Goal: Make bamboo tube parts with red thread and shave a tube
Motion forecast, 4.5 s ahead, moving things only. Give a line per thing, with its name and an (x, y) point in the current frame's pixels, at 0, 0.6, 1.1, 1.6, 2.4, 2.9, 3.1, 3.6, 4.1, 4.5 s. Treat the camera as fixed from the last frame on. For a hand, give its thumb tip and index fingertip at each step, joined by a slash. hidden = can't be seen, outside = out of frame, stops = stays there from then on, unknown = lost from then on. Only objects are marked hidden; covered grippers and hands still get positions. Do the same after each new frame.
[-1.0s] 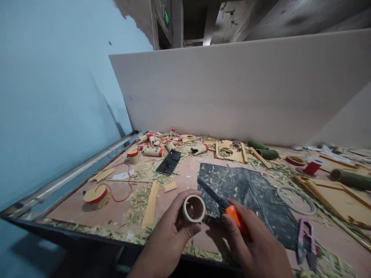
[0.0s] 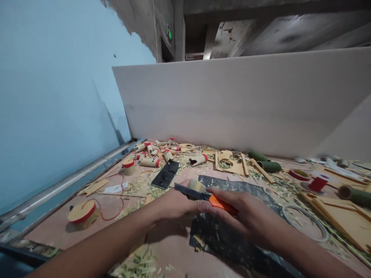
short pale green bamboo tube: (195, 191) (198, 186) (200, 187) (203, 187) (199, 191) (199, 194) (201, 187) (200, 192) (198, 195) (200, 192)
orange utility knife: (216, 202) (220, 190) (225, 186) (220, 198) (225, 185) (223, 193) (218, 199) (219, 195) (224, 188) (222, 196)
left hand: (217, 205)/(208, 194) (218, 184)/(210, 187) (219, 184)/(211, 181) (220, 196)/(213, 191) (217, 184)/(208, 190) (218, 193)/(208, 190) (221, 200)/(212, 193) (219, 191)/(210, 196) (212, 185)/(204, 189) (222, 200)/(215, 193)
right hand: (214, 209)/(205, 193) (219, 192)/(217, 181) (221, 189)/(225, 195) (215, 204)/(217, 208) (222, 188)/(226, 189) (219, 197)/(223, 203) (216, 204)/(211, 197) (216, 200)/(210, 190) (221, 191)/(221, 194) (219, 201)/(217, 199)

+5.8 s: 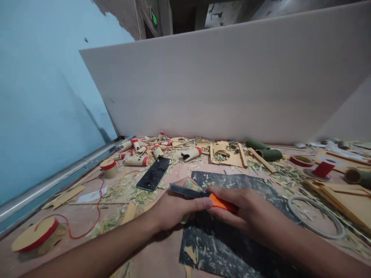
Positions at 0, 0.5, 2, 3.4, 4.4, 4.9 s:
short pale green bamboo tube: (191, 191) (188, 196) (194, 189) (193, 195) (199, 191) (198, 191)
orange utility knife: (214, 201) (220, 186) (228, 178) (222, 186) (233, 177) (232, 178)
left hand: (215, 200)/(210, 193) (210, 188)/(198, 193) (219, 208)/(203, 185) (210, 189)/(203, 182) (212, 206)/(210, 182) (210, 204)/(210, 179)
right hand: (211, 209)/(206, 198) (215, 193)/(210, 181) (222, 184)/(222, 179) (217, 188)/(220, 200) (226, 180)/(222, 168) (225, 181)/(220, 169)

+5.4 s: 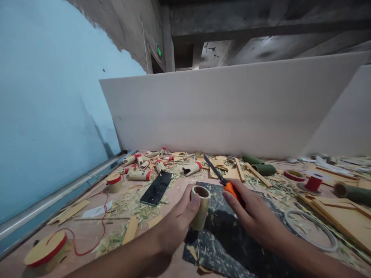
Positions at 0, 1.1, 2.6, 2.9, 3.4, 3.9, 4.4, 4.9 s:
short pale green bamboo tube: (199, 208) (204, 214) (197, 203) (195, 204) (199, 205) (195, 203) (197, 203) (196, 205)
orange utility knife: (230, 189) (229, 194) (218, 219) (225, 196) (220, 220) (225, 197) (218, 215) (219, 208)
left hand: (200, 193)/(209, 192) (203, 194)/(206, 196) (217, 212)/(210, 212) (216, 205)/(207, 202) (223, 223)/(211, 208) (215, 207)/(204, 202) (217, 213)/(208, 211) (218, 217)/(208, 211)
right hand: (224, 192)/(221, 189) (223, 193)/(219, 189) (212, 224)/(204, 203) (218, 204)/(217, 195) (216, 229)/(222, 232) (218, 202)/(227, 209) (213, 219)/(215, 219) (214, 212)/(219, 217)

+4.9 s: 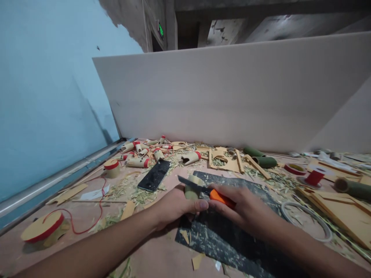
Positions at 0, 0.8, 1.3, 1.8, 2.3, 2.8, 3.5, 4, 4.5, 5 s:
orange utility knife: (216, 196) (226, 182) (219, 194) (211, 206) (214, 194) (214, 201) (226, 176) (220, 193) (215, 206) (224, 183)
left hand: (214, 205)/(204, 199) (210, 192)/(201, 190) (210, 192)/(202, 193) (217, 213)/(204, 194) (215, 194)/(204, 195) (216, 208)/(205, 196) (213, 192)/(199, 192) (214, 206)/(201, 188) (218, 215)/(204, 194) (213, 195)/(200, 191)
right hand: (210, 200)/(215, 205) (218, 185)/(221, 189) (216, 199)/(208, 191) (209, 212)/(200, 202) (214, 197)/(209, 186) (210, 208)/(205, 203) (220, 182)/(221, 182) (215, 197)/(219, 202) (211, 215)/(203, 202) (218, 186)/(223, 191)

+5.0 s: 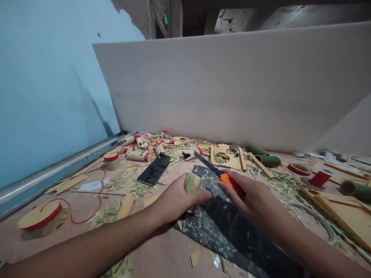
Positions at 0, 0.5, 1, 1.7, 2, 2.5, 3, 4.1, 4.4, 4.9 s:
orange utility knife: (225, 180) (217, 201) (225, 182) (226, 177) (221, 184) (211, 201) (220, 178) (211, 200) (225, 175) (216, 192)
left hand: (214, 192)/(201, 187) (216, 202)/(203, 193) (213, 193)/(198, 188) (196, 171)/(195, 182) (207, 187)/(199, 179) (214, 205)/(208, 184) (213, 188)/(203, 188) (214, 204)/(206, 191) (213, 192)/(201, 192) (213, 198)/(199, 198)
right hand: (220, 182)/(224, 188) (209, 209)/(217, 213) (218, 184)/(225, 190) (223, 182)/(218, 164) (218, 189)/(212, 180) (208, 210)/(199, 193) (219, 189)/(214, 173) (208, 209)/(199, 196) (220, 182)/(217, 170) (214, 198)/(205, 186)

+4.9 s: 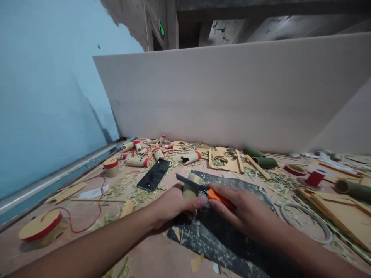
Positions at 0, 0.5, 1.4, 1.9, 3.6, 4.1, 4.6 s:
orange utility knife: (214, 195) (217, 184) (219, 188) (222, 190) (233, 202) stops
left hand: (211, 201)/(199, 202) (213, 193)/(200, 196) (209, 194)/(199, 196) (209, 196)/(200, 195) (208, 192)/(197, 195) (207, 191)/(197, 195) unknown
right hand: (213, 202)/(204, 190) (216, 192)/(211, 179) (219, 193)/(209, 173) (220, 194)/(211, 175) unknown

